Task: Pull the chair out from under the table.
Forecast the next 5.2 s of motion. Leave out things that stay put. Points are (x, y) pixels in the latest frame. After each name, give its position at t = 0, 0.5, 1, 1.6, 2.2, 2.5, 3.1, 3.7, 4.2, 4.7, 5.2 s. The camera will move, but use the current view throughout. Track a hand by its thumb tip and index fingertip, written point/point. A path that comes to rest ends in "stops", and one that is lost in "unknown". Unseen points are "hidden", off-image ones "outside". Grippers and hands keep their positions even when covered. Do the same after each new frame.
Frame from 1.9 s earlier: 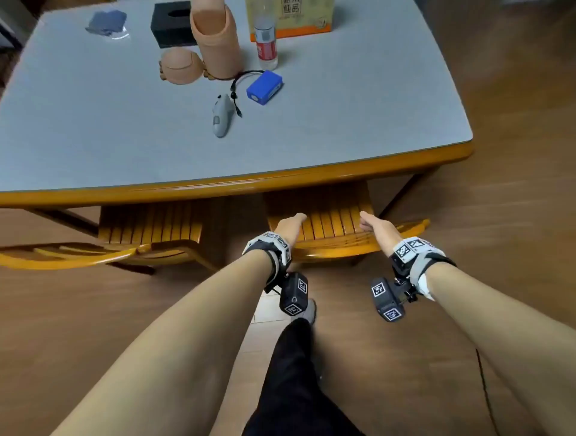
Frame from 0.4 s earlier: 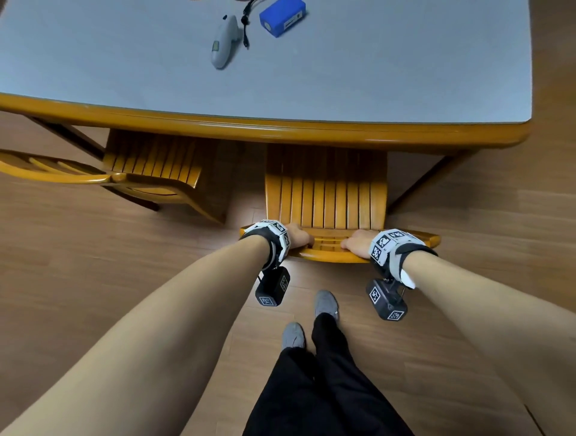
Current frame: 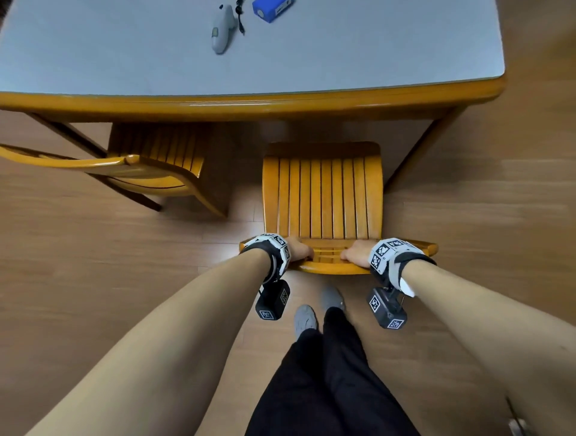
wooden slatted chair: (324, 211) (324, 256) (323, 276) (329, 271) stops
wooden slatted chair: (151, 162) (151, 162) (151, 162) (151, 162) (151, 162) (152, 170) (168, 182) (169, 196) (169, 243) (173, 267) (187, 251)
left hand: (312, 255)/(299, 251) (308, 336)/(294, 322) (313, 387)/(300, 379) (163, 273)/(170, 269) (32, 164)/(47, 164) (52, 153)/(57, 163) (56, 157)/(60, 164) (23, 206)/(30, 214) (10, 312)/(18, 314) (5, 376)/(17, 374) outside
right hand: (342, 255)/(350, 260) (341, 332)/(353, 338) (342, 374)/(357, 376) (235, 266)/(243, 277) (87, 157)/(94, 153) (94, 157)/(106, 165) (97, 163)/(116, 173) (83, 213)/(101, 220) (62, 311)/(81, 322) (47, 374)/(80, 383) outside

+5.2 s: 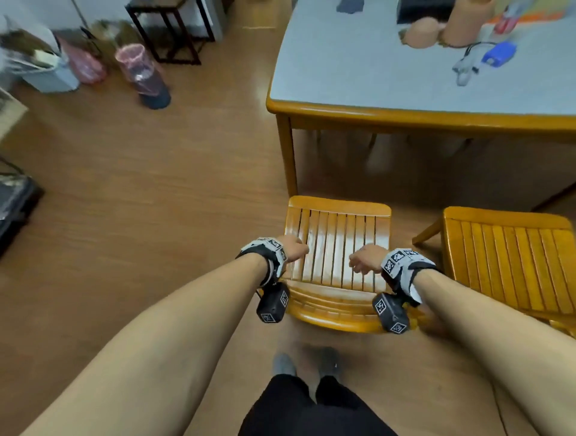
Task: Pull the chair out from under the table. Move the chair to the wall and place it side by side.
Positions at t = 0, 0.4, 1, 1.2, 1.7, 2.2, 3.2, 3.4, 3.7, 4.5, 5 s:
left hand: (306, 250)/(300, 259) (232, 143)/(239, 151) (131, 55)/(133, 60) (123, 22)/(133, 43) outside outside outside outside outside outside outside
right hand: (351, 260)/(353, 269) (299, 139)/(286, 151) (207, 33)/(202, 44) (201, 3)/(201, 15) outside outside outside outside outside outside outside

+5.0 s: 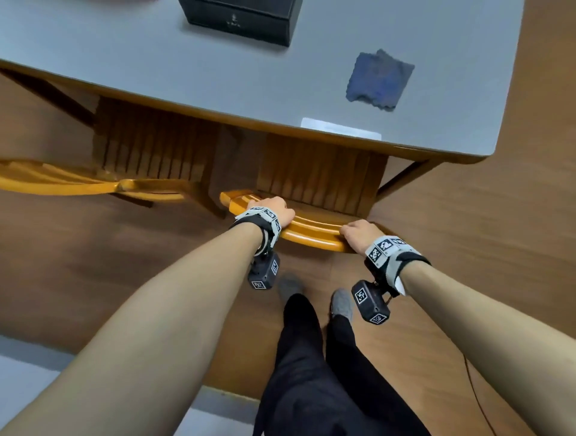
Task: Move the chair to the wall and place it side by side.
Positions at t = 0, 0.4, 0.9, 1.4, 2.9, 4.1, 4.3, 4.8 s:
wooden slatted chair: (315, 196) (316, 192) (318, 209) (332, 265) (369, 281) (360, 259) stops
left hand: (290, 210)/(284, 214) (286, 216)/(274, 217) (297, 260)/(286, 265) (360, 361)/(339, 358) (494, 385)/(490, 403) (514, 365)/(511, 368) (466, 435)/(457, 430) outside
right hand: (339, 229)/(339, 242) (335, 228)/(344, 240) (354, 257)/(367, 268) (407, 329)/(422, 328) (550, 346)/(520, 337) (536, 315)/(513, 293) (474, 350)/(463, 337) outside

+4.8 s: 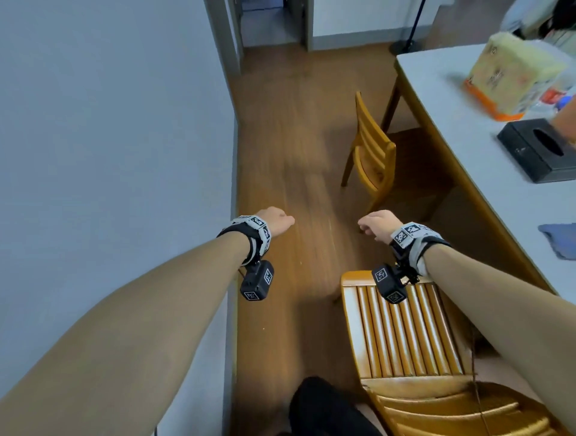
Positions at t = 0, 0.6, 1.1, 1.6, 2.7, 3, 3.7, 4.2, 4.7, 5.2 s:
wooden slatted chair: (396, 166) (396, 166) (391, 171) (378, 183) (354, 159) (337, 151) (326, 115) (335, 85) (334, 87) (330, 95)
left hand: (289, 221)/(286, 223) (337, 105)/(332, 112) (372, 101)/(373, 106) (367, 118)/(360, 120) (340, 90)/(339, 94) (335, 81)/(337, 87) (341, 56)/(344, 64) (353, 34)/(354, 44) (346, 41)/(344, 50) (343, 50)/(340, 54)
right hand: (360, 222)/(358, 230) (379, 129)/(380, 132) (386, 125)/(386, 131) (376, 132)/(377, 145) (326, 94)/(322, 95) (316, 86)/(311, 93) (323, 58)/(318, 63) (330, 36)/(326, 44) (326, 39)/(323, 45) (323, 43)/(323, 52)

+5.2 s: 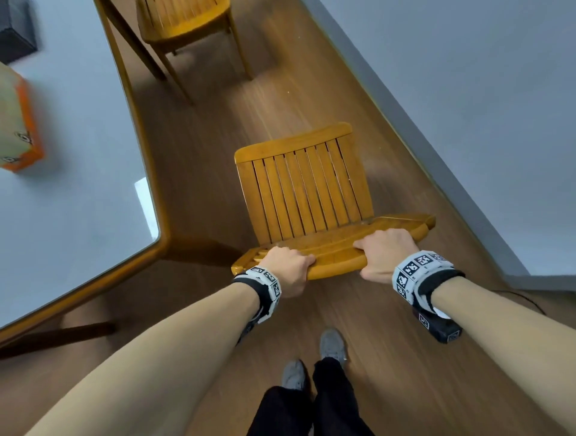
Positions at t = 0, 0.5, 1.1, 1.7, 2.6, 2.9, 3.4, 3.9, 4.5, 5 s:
wooden slatted chair: (308, 200) (312, 162) (324, 126) (339, 96) (347, 83) (349, 77) (351, 71) (346, 73) stops
left hand: (304, 276)/(311, 269) (284, 197)/(299, 194) (276, 121)/(294, 121) (277, 56)/(296, 60) outside/(290, 14) outside/(290, 1) outside outside outside outside
right hand: (369, 266)/(361, 258) (333, 198)/(342, 198) (321, 136)/(327, 139) (315, 72)/(322, 79) (281, 24)/(293, 42) (282, 12)/(293, 28) (270, 7)/(283, 19) outside outside outside

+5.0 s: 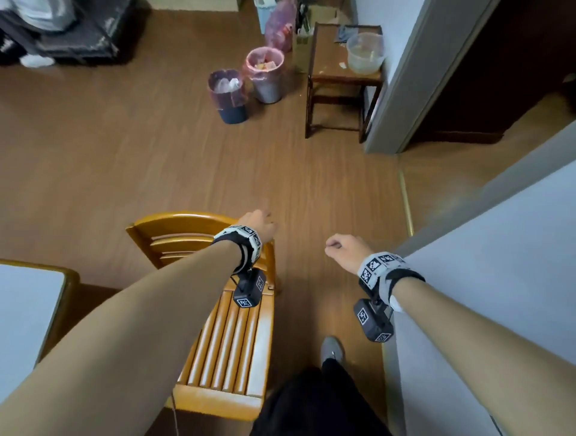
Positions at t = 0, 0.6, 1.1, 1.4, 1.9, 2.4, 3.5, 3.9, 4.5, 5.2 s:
wooden slatted chair: (220, 319) (220, 319) (225, 306) (220, 320) (213, 327) (214, 331) (255, 398) (258, 400) (283, 412) outside
left hand: (273, 224)/(268, 211) (134, 211)/(128, 211) (135, 280)/(133, 289) (179, 274)/(181, 282) (200, 222)/(217, 236) (223, 220)/(228, 229) (231, 295)/(250, 302) (226, 294)/(246, 307) (219, 320)/(246, 332) (222, 414)/(241, 405)
right hand: (328, 250)/(327, 251) (188, 195)/(189, 199) (139, 233)/(143, 239) (164, 235)/(169, 236) (171, 222)/(176, 225) (180, 220)/(179, 223) (176, 322)/(194, 329) (173, 321)/(188, 326) (170, 367)/(192, 366) outside

